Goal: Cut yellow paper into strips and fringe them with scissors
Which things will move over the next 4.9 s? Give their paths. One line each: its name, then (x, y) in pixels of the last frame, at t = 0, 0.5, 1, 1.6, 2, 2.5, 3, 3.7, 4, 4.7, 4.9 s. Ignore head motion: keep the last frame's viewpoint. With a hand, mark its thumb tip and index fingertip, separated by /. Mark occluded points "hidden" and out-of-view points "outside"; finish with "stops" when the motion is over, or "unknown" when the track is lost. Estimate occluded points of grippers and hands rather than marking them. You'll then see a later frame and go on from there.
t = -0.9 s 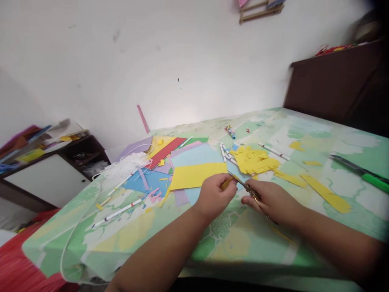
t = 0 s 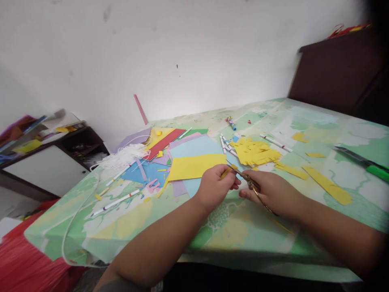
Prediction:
left hand: (235, 172)/(236, 179) (233, 170)/(236, 179) (235, 173)/(237, 182) (236, 172)/(238, 178) (233, 174)/(237, 183) (236, 176)/(238, 185) (233, 173)/(234, 185) (240, 177)/(238, 190) (237, 175)/(237, 188) stops
right hand: (239, 190)/(243, 185) (239, 191)/(244, 187) (240, 190)/(245, 187) (241, 188)/(252, 186) (241, 188)/(241, 176) (240, 191)/(243, 184) (239, 194)/(246, 187) (242, 195)/(249, 189) stops

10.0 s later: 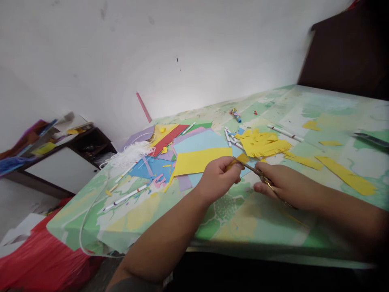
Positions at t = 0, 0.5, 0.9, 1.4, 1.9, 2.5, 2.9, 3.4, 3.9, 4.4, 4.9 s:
fringed yellow paper strip: (238, 161) (235, 161) (230, 177) (230, 177) (237, 170) (236, 171) (233, 173) (228, 174) (228, 173) (234, 177) (236, 171)
left hand: (241, 166)/(241, 176) (237, 161)/(240, 171) (238, 161)/(240, 168) (236, 162)/(238, 170) (240, 165)/(244, 173) (240, 166)/(243, 172) (240, 166)/(238, 176) (231, 162)/(235, 169) (230, 165)/(234, 168) (235, 170)/(238, 179) (234, 171)/(237, 179)

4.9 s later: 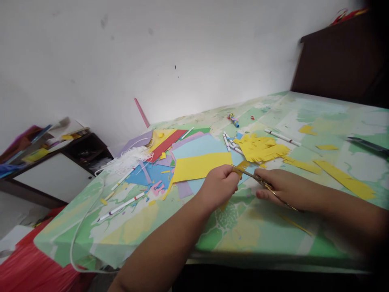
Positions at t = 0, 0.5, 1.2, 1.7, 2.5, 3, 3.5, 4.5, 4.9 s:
fringed yellow paper strip: (236, 175) (237, 180) (236, 185) (235, 181) (235, 184) (234, 185) (232, 180) (230, 180) (232, 177)
left hand: (235, 176)/(238, 184) (236, 176)/(241, 184) (239, 173)/(239, 183) (237, 174)/(236, 184) (239, 174)/(239, 182) (237, 174)/(238, 182) (233, 170)/(237, 176) (233, 172)/(233, 179) (231, 170)/(229, 177)
right hand: (252, 191)/(262, 188) (252, 192)/(262, 189) (252, 191)/(264, 187) (253, 194)/(260, 190) (251, 192)/(262, 189) (254, 193)/(256, 187) (253, 190)/(253, 185) (251, 190)/(261, 190) (252, 188)/(262, 188)

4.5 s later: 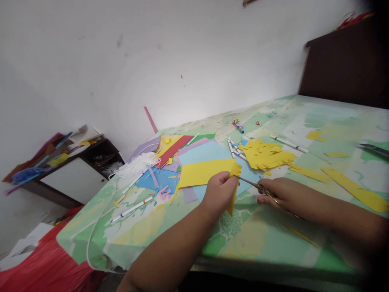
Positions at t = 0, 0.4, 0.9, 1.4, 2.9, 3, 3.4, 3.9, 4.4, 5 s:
left hand: (235, 180)/(236, 187) (233, 178)/(232, 185) (234, 175)/(236, 180) (235, 175)/(237, 183) (239, 172)/(240, 181) (239, 173)/(240, 181) (243, 173)/(242, 183) (238, 173)/(237, 183) (237, 174)/(235, 183) (240, 176)/(238, 187)
right hand: (254, 198)/(265, 199) (255, 196)/(266, 196) (256, 196)/(266, 196) (255, 198)/(266, 198) (256, 196)/(259, 191) (256, 196)/(263, 194) (257, 198)/(270, 196) (258, 197)/(267, 195) (258, 200)/(262, 194) (257, 200)/(263, 195)

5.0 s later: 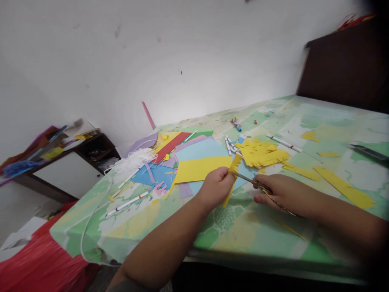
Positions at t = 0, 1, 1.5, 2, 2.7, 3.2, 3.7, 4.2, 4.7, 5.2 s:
fringed yellow paper strip: (232, 179) (234, 175) (232, 174) (233, 175) (233, 174) (230, 174) (228, 169) (235, 172) stops
left hand: (234, 173)/(232, 183) (235, 172)/(236, 179) (231, 170)/(233, 176) (232, 171)/(233, 177) (233, 171)/(233, 179) (230, 172)/(231, 178) (227, 166)/(229, 173) (235, 171)/(236, 178) stops
right hand: (251, 196)/(256, 192) (251, 192)/(263, 193) (251, 193)/(260, 193) (250, 193)/(261, 194) (250, 192)/(263, 194) (250, 191)/(263, 194) (252, 193)/(263, 194) (252, 193)/(264, 195) (251, 195)/(267, 194) (253, 196)/(264, 195)

